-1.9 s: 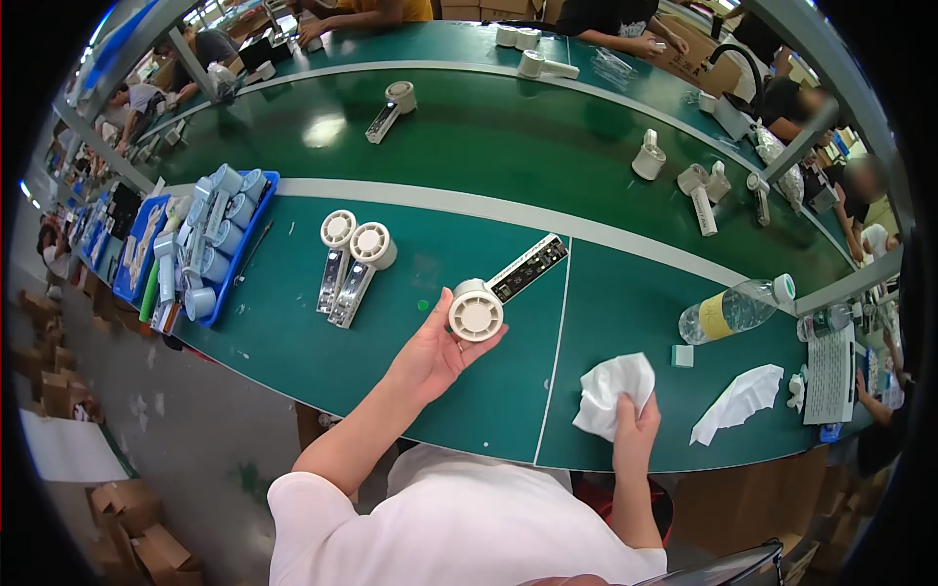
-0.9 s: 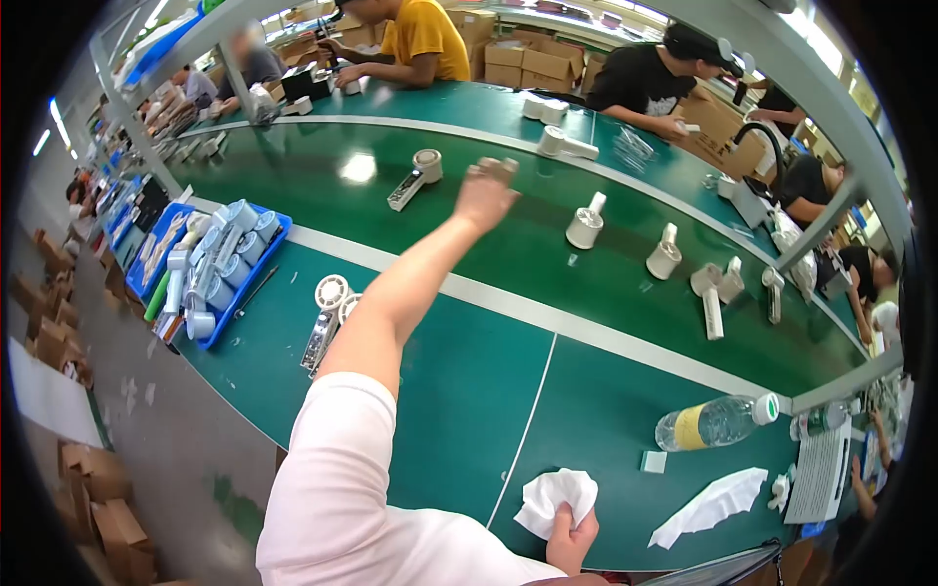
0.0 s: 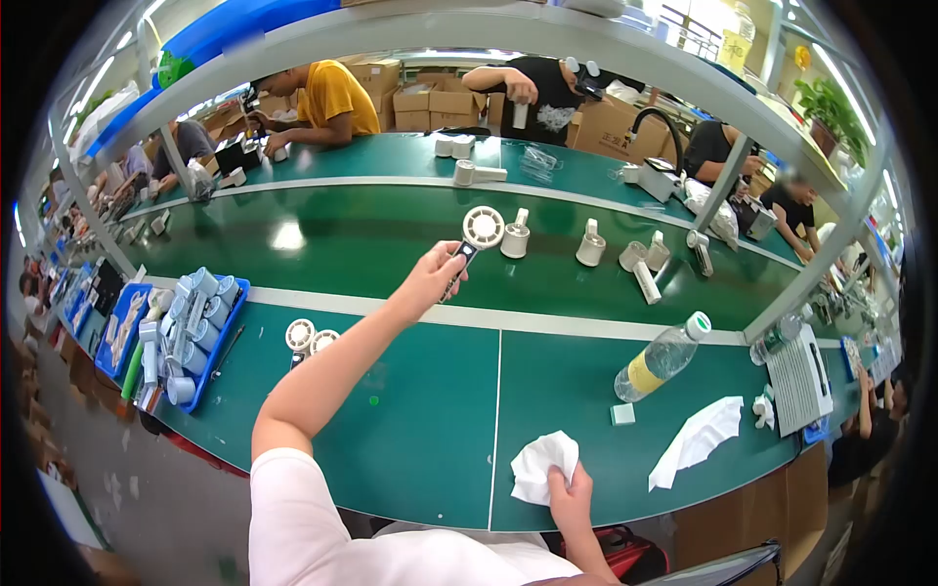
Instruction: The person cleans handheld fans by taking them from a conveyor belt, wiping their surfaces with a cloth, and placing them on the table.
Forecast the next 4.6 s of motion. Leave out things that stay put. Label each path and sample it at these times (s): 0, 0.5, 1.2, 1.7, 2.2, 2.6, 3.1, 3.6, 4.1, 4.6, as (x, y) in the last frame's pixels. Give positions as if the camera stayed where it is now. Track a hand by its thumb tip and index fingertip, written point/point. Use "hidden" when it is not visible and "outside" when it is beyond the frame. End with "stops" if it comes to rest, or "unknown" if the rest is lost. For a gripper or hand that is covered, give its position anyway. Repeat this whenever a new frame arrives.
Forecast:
white handheld fan: (475, 239) (526, 435) (505, 447) (519, 436) (507, 443) (486, 446) (487, 445) (498, 456) (510, 497) (508, 486)
crumpled white cloth: (544, 466) (565, 412) (532, 434) (529, 478) (546, 436) (535, 451) (533, 447) (563, 455) (524, 481) (589, 466)
left hand: (461, 256)/(466, 251) (506, 457)/(510, 431) (507, 463)/(504, 445) (509, 457)/(503, 429) (499, 463)/(504, 421) (470, 429)/(477, 429) (466, 432)/(471, 431) (479, 463)/(468, 433) (483, 520)/(506, 500) (467, 506)/(502, 518)
right hand: (552, 469)/(552, 449) (540, 446)/(561, 416) (528, 455)/(525, 435) (529, 458)/(519, 445) (526, 461)/(534, 437) (515, 482)/(515, 464) (511, 477)/(515, 460) (548, 480)/(551, 464) (538, 506)/(536, 475) (599, 468)/(596, 444)

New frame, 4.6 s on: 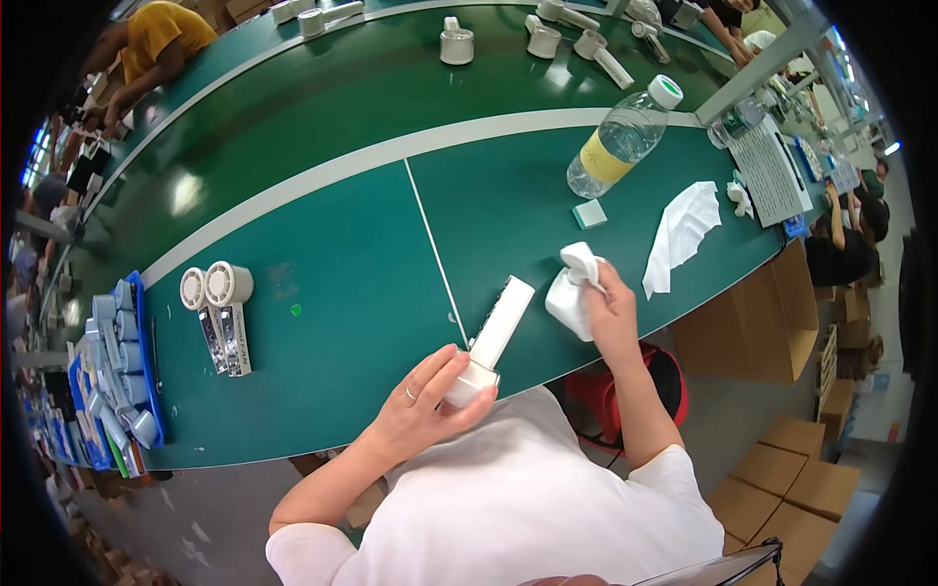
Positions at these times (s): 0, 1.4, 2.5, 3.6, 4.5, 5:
white handheld fan: (487, 352) (507, 357) (369, 333) (405, 421) (311, 64) (338, 55)
crumpled white cloth: (573, 290) (556, 314) (482, 307) (498, 389) (478, 308) (474, 321)
left hand: (451, 388)/(496, 394) (482, 395)/(509, 402) (327, 357)/(348, 320) (406, 465)/(385, 449) (310, 56)/(296, 75) (191, 190)/(188, 188)
right hand: (586, 290)/(572, 261) (544, 295)/(532, 291) (475, 301)/(455, 272) (496, 392)/(470, 346) (482, 306)/(466, 289) (475, 310)/(460, 298)

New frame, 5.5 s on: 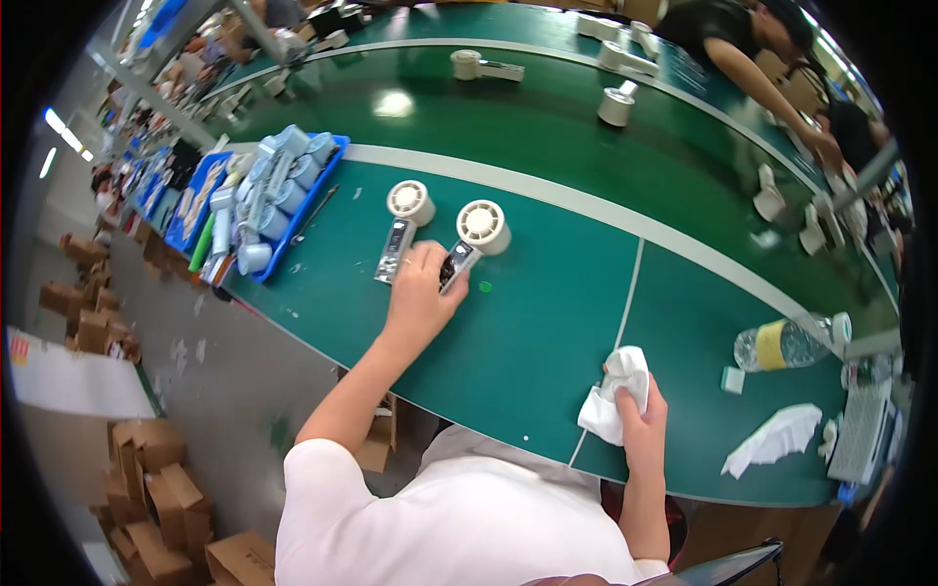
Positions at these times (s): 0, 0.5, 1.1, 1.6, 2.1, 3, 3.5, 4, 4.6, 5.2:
white handheld fan: (473, 240) (619, 386) (613, 378) (614, 377) (609, 374) (606, 353) (533, 322) (505, 310) (501, 311) (577, 369)
white handheld fan: (814, 272) (814, 272) (814, 272) (814, 272) (814, 272) (814, 272) (702, 193) (559, 270) (556, 278) (556, 278)
crumpled white cloth: (614, 393) (637, 414) (647, 399) (650, 398) (684, 399) stops
left hand: (461, 271)/(440, 258) (602, 409)/(608, 382) (603, 396)/(603, 364) (600, 393)/(603, 365) (601, 392)/(601, 365) (595, 374)/(595, 343) (520, 350)/(515, 309) (494, 335)/(494, 304) (480, 328)/(489, 305) (578, 415)/(560, 315)
right hand: (622, 390)/(618, 369) (668, 383)/(649, 357) (653, 383)/(653, 366) (670, 370)/(671, 355) (709, 420)/(724, 399) (721, 337)/(742, 312) (694, 216)/(714, 202) (578, 320)/(589, 274) (601, 370)/(609, 337) (594, 436)/(611, 393)

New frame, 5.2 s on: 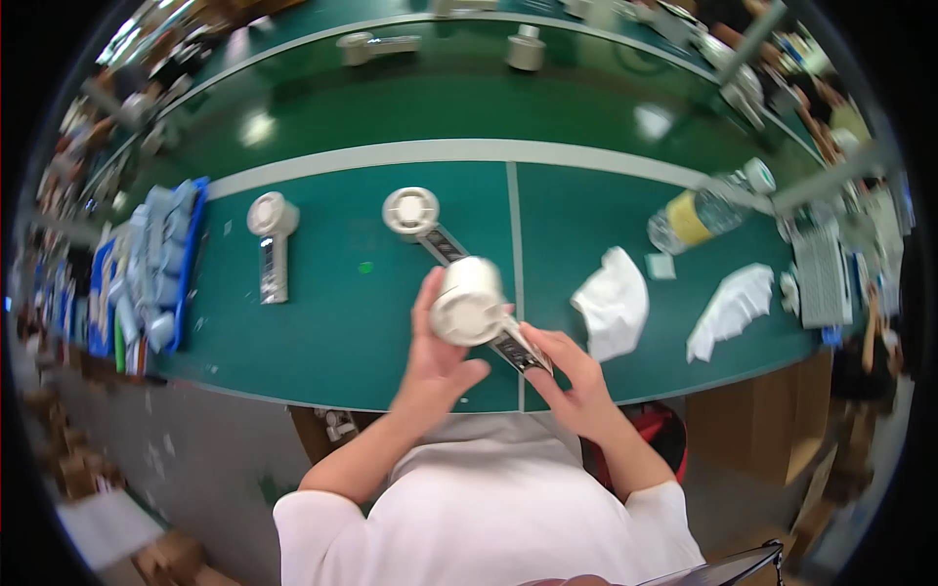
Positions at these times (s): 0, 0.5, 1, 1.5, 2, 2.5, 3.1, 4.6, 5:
white handheld fan: (481, 314) (509, 325) (507, 324) (509, 329) (509, 329) (519, 332) (497, 357) (537, 342) (563, 349)
crumpled white cloth: (613, 303) (613, 303) (613, 303) (613, 303) (613, 303) (613, 303) (649, 308) (609, 346) (616, 346)
clear plastic bottle with yellow label: (705, 211) (705, 211) (706, 341) (708, 348) (753, 277) (746, 245) stops
left hand: (491, 361)/(437, 266) (516, 367)/(488, 297) (522, 362)/(485, 297) (525, 366)/(487, 301) (523, 367)/(483, 304) (531, 358)/(520, 286) (644, 318)/(638, 288) (530, 360)/(510, 319) (559, 375)/(542, 317)
right hand: (527, 374)/(524, 325) (723, 215)/(768, 199) (693, 362)/(698, 300) (698, 367)/(700, 310) (744, 281)/(778, 245) (748, 241)/(774, 227) (675, 321)/(679, 280) (603, 355)/(609, 322) (622, 356)/(626, 323)

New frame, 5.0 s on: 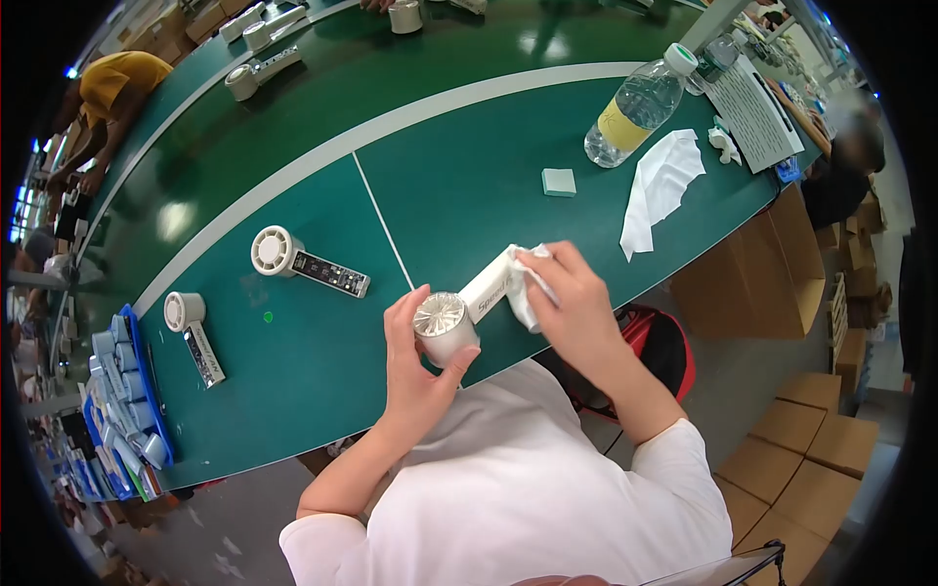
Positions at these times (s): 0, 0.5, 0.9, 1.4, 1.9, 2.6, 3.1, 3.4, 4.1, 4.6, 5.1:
white handheld fan: (460, 314) (450, 305) (472, 326) (486, 334) (484, 343) (382, 271) (234, 229) (223, 207) (208, 83) (240, 67) (240, 67)
white handheld fan: (256, 73) (256, 73) (256, 73) (256, 73) (256, 73) (256, 73) (256, 73) (256, 73) (256, 73) (256, 73) (312, 29)
crumpled white cloth: (526, 283) (507, 281) (492, 304) (498, 331) (518, 297) (439, 291) (419, 245) (465, 202) (462, 209) (458, 211) (455, 212)
left hand: (467, 342)/(424, 290) (451, 324)/(410, 283) (480, 367)/(436, 298) (473, 371)/(502, 371) (474, 376)/(500, 377) (406, 314)/(346, 265) (294, 269)/(244, 229) (245, 236)/(240, 214) (223, 95)/(204, 104) (327, 48)/(326, 62) (334, 30)/(344, 37)
right hand: (532, 292)/(518, 256) (513, 309)/(491, 271) (521, 318)/(490, 284) (517, 340)/(488, 324) (530, 323)/(505, 298) (422, 249)/(399, 243) (420, 235)/(405, 239) (463, 193)/(452, 185) (465, 202)/(450, 185) (461, 199)/(441, 182) (463, 203)/(441, 181)

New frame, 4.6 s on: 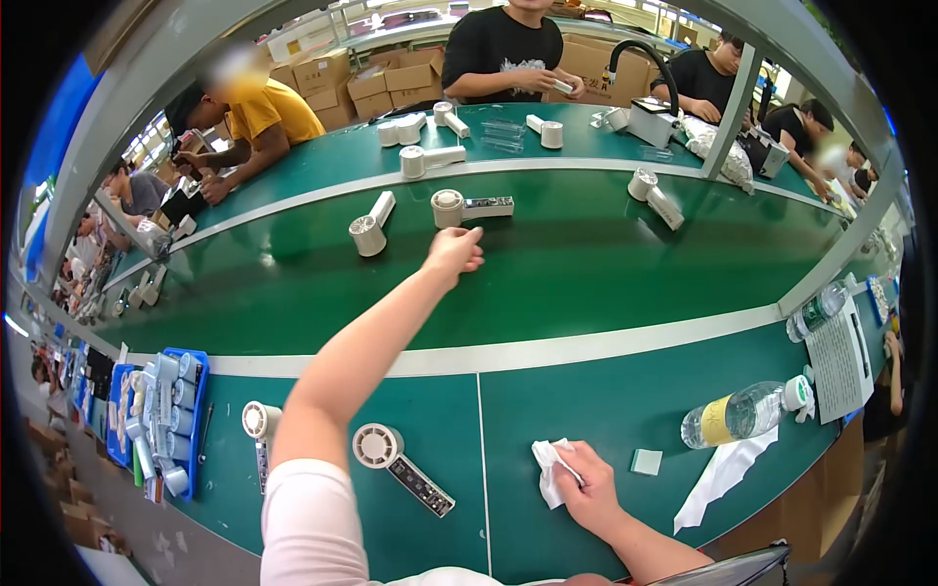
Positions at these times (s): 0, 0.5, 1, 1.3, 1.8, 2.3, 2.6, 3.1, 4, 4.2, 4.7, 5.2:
white handheld fan: (465, 208) (473, 208) (480, 208) (483, 207) (495, 219) (547, 250) (536, 401) (517, 544) (496, 524) (489, 527) (494, 536) (521, 544)
crumpled white cloth: (553, 469) (550, 471) (546, 478) (545, 478) (546, 477) (549, 474) (550, 473) (560, 456) (591, 458) (512, 487) (524, 494) (562, 475)
left hand: (481, 227)/(475, 237) (490, 199)/(498, 211) (507, 213)/(507, 199) (496, 216)/(506, 194) (486, 223)/(465, 221) (548, 280)/(522, 250) (521, 391)/(518, 366) (510, 530)/(515, 511) (507, 516)/(509, 509) (512, 522)/(511, 511) (514, 536)/(503, 510) (522, 549)/(512, 513)
right hand: (559, 466)/(549, 447) (560, 471)/(550, 450) (555, 475)/(546, 453) (551, 476)/(543, 456) (553, 477)/(543, 456) (556, 471)/(549, 451) (556, 468)/(551, 450) (563, 462)/(558, 444) (594, 458)/(594, 434) (528, 499)/(503, 482) (519, 529)/(499, 515) (562, 468)/(547, 465)

